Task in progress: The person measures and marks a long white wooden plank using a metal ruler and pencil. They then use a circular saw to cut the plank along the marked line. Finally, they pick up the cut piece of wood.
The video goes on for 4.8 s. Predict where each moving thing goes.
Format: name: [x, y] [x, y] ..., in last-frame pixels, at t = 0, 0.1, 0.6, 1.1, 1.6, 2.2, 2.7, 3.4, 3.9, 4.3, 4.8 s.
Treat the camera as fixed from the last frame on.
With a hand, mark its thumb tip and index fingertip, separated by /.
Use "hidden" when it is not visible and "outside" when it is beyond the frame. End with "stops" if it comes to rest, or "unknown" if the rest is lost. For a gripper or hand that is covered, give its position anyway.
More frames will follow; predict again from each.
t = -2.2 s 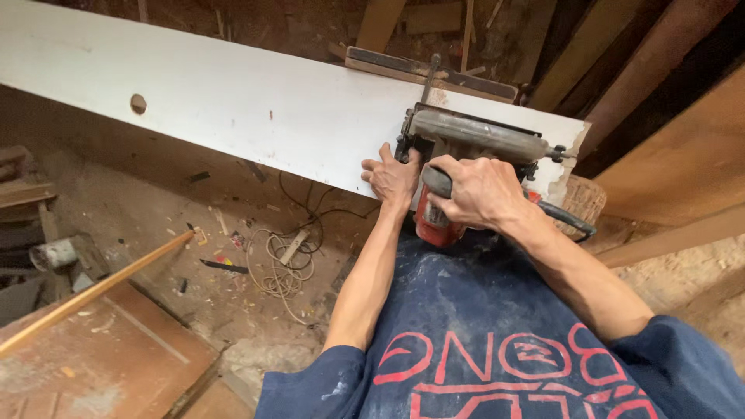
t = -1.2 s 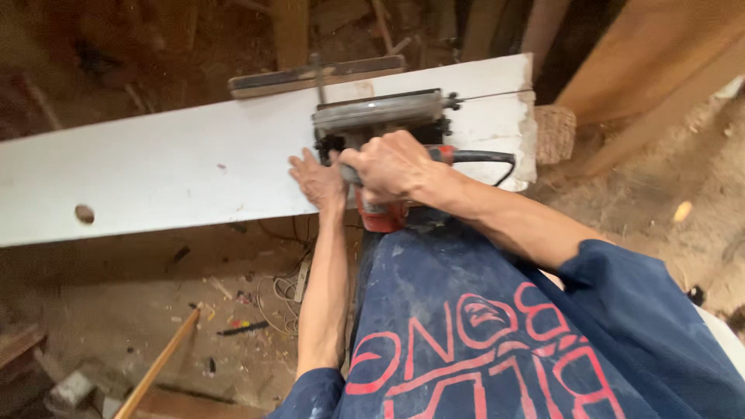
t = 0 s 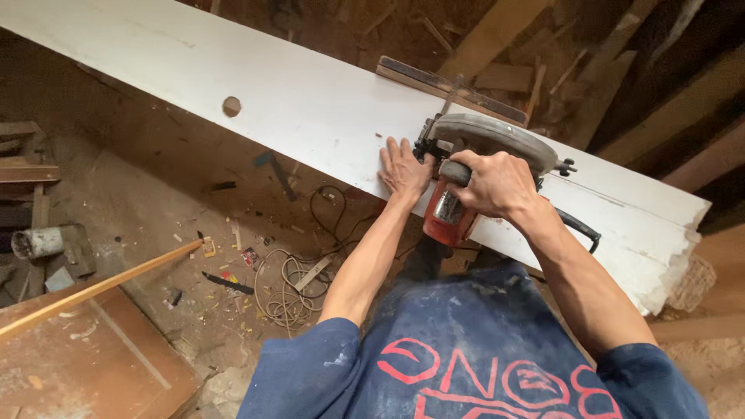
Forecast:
red and grey circular saw: [480, 166] [472, 163] [444, 141] [424, 140] [385, 122] [365, 120] [358, 100] [343, 101] [325, 99] [323, 100] [313, 89]
left hand: [429, 157]/[402, 138] [424, 154]/[399, 136] [401, 142]/[380, 127] [383, 133]/[353, 120] [356, 127]/[334, 115] [348, 120]/[334, 115] [329, 119]/[314, 108] [298, 117]/[296, 108] [316, 111]/[302, 110] [316, 109]/[302, 109] [305, 106]/[286, 95]
right hand: [450, 191]/[454, 160] [444, 188]/[447, 157] [419, 164]/[417, 137] [390, 160]/[389, 143] [359, 145]/[357, 117] [338, 141]/[345, 110] [332, 121]/[330, 99] [314, 120]/[314, 104] [296, 121]/[301, 96] [290, 118]/[297, 95] [281, 109]/[286, 85]

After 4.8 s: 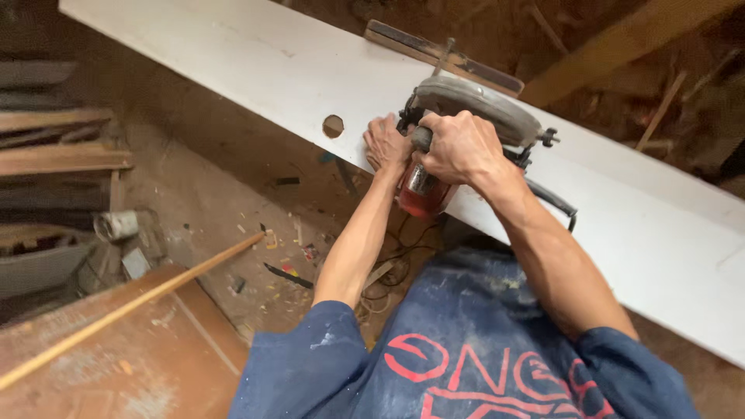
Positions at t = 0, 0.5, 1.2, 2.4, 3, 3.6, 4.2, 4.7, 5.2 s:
red and grey circular saw: [461, 135] [427, 125] [384, 107] [343, 85] [319, 78] [285, 60] [265, 51] [244, 41] [237, 39]
left hand: [413, 131]/[391, 117] [389, 119]/[362, 100] [358, 105]/[333, 87] [321, 91]/[304, 74] [308, 84]/[289, 67] [281, 71]/[265, 54] [263, 59]/[248, 46] [246, 50]/[233, 39] [243, 56]/[225, 48]
right hand: [421, 158]/[423, 126] [391, 139]/[385, 112] [349, 120]/[346, 99] [307, 99]/[307, 78] [274, 89]/[280, 67] [235, 74]/[246, 48] [220, 62]/[225, 37] [201, 48]/[205, 32] [193, 47]/[197, 33]

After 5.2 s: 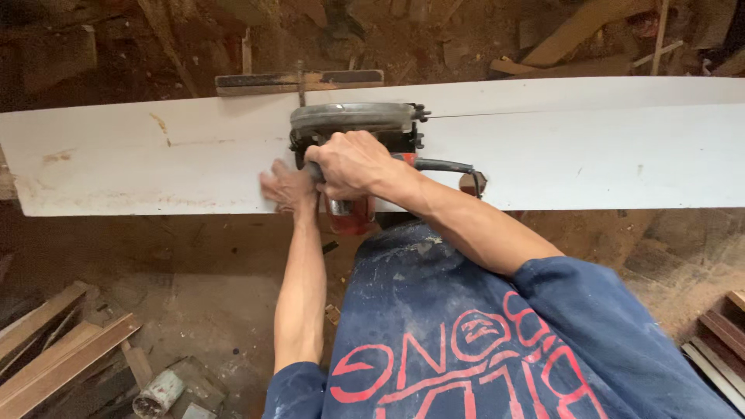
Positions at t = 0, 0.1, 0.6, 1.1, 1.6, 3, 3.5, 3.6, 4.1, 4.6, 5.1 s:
red and grey circular saw: [354, 149] [353, 149] [354, 150] [356, 144] [356, 144] [356, 144] [356, 137] [355, 136] [348, 136] [326, 134] [299, 142]
left hand: [312, 160]/[280, 161] [310, 161]/[274, 167] [313, 158]/[268, 177] [308, 156]/[266, 177] [310, 155]/[268, 177] [317, 142]/[274, 167] [319, 142]/[277, 161] [319, 142]/[276, 160] [312, 142]/[267, 149] [291, 144]/[247, 145] [272, 148]/[234, 152]
right hand: [326, 184]/[321, 167] [329, 183]/[322, 165] [324, 183]/[321, 161] [450, 72]/[449, 69] [438, 82]/[439, 85] [346, 150]/[346, 123] [323, 174]/[318, 146] [323, 173]/[319, 145] [320, 173]/[315, 142] [289, 171]/[286, 141] [262, 178]/[257, 150]

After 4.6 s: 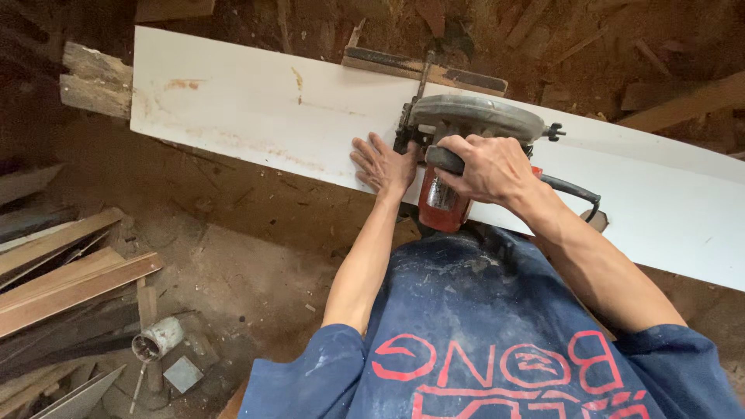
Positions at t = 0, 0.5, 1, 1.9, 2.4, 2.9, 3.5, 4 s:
red and grey circular saw: [468, 147] [440, 146] [419, 140] [383, 137] [353, 136] [348, 133] [337, 132] [319, 132]
left hand: [414, 144]/[368, 133] [392, 143]/[351, 136] [374, 138]/[345, 133] [338, 133]/[300, 123] [318, 131]/[277, 121] [311, 129]/[274, 119] [297, 124]/[267, 115] [277, 122]/[242, 107]
right hand: [438, 173]/[443, 144] [408, 173]/[412, 144] [381, 166]/[386, 138] [334, 155]/[339, 129] [306, 154]/[315, 131] [297, 150]/[301, 123] [279, 144]/[282, 118] [253, 138]/[258, 114]

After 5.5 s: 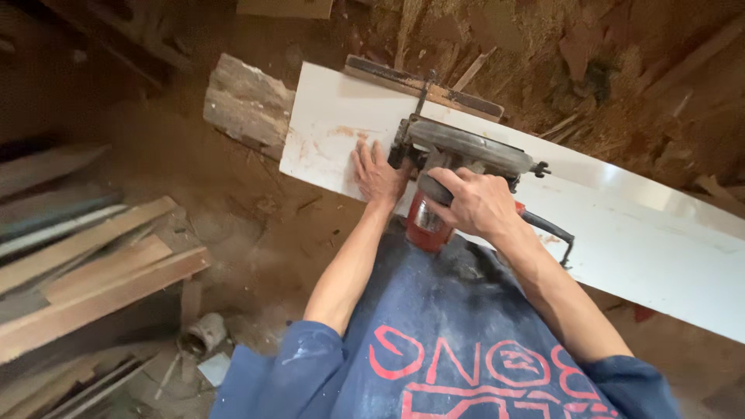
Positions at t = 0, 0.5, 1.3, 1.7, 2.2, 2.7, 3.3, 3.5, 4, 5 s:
left hand: [413, 159]/[373, 140] [408, 155]/[352, 160] [395, 158]/[349, 158] [391, 159]/[343, 159] [394, 161]/[346, 163] [402, 161]/[354, 163] [402, 162]/[356, 164] [402, 163]/[358, 164] [404, 157]/[369, 158] [417, 148]/[364, 148]
right hand: [427, 203]/[430, 174] [426, 202]/[435, 175] [577, 175]/[593, 160] [559, 172]/[571, 144] [558, 171]/[568, 141] [560, 170]/[570, 145] [561, 172]/[573, 144] [565, 173]/[579, 144] [579, 167]/[594, 135] [564, 162]/[584, 139]

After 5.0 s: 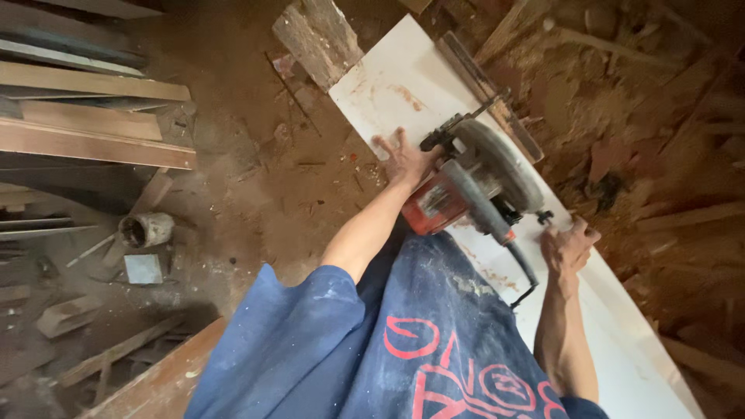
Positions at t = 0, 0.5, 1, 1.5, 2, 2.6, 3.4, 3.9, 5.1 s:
red and grey circular saw: [475, 182] [475, 182] [480, 185] [474, 174] [451, 145] [423, 110] [425, 112] [406, 87] [397, 80]
left hand: [441, 149]/[395, 126] [442, 149]/[400, 121] [440, 152]/[403, 117] [438, 145]/[405, 105] [419, 119]/[392, 77] [393, 92]/[369, 51] [397, 90]/[379, 55] [374, 73]/[360, 40] [372, 60]/[361, 39]
right hand: [551, 229]/[576, 219] [509, 201]/[531, 189] [449, 173]/[464, 156] [442, 166]/[459, 148] [417, 130]/[434, 114] [383, 92]/[400, 82] [389, 96]/[406, 82] [360, 66]/[381, 64] [351, 57]/[369, 46]

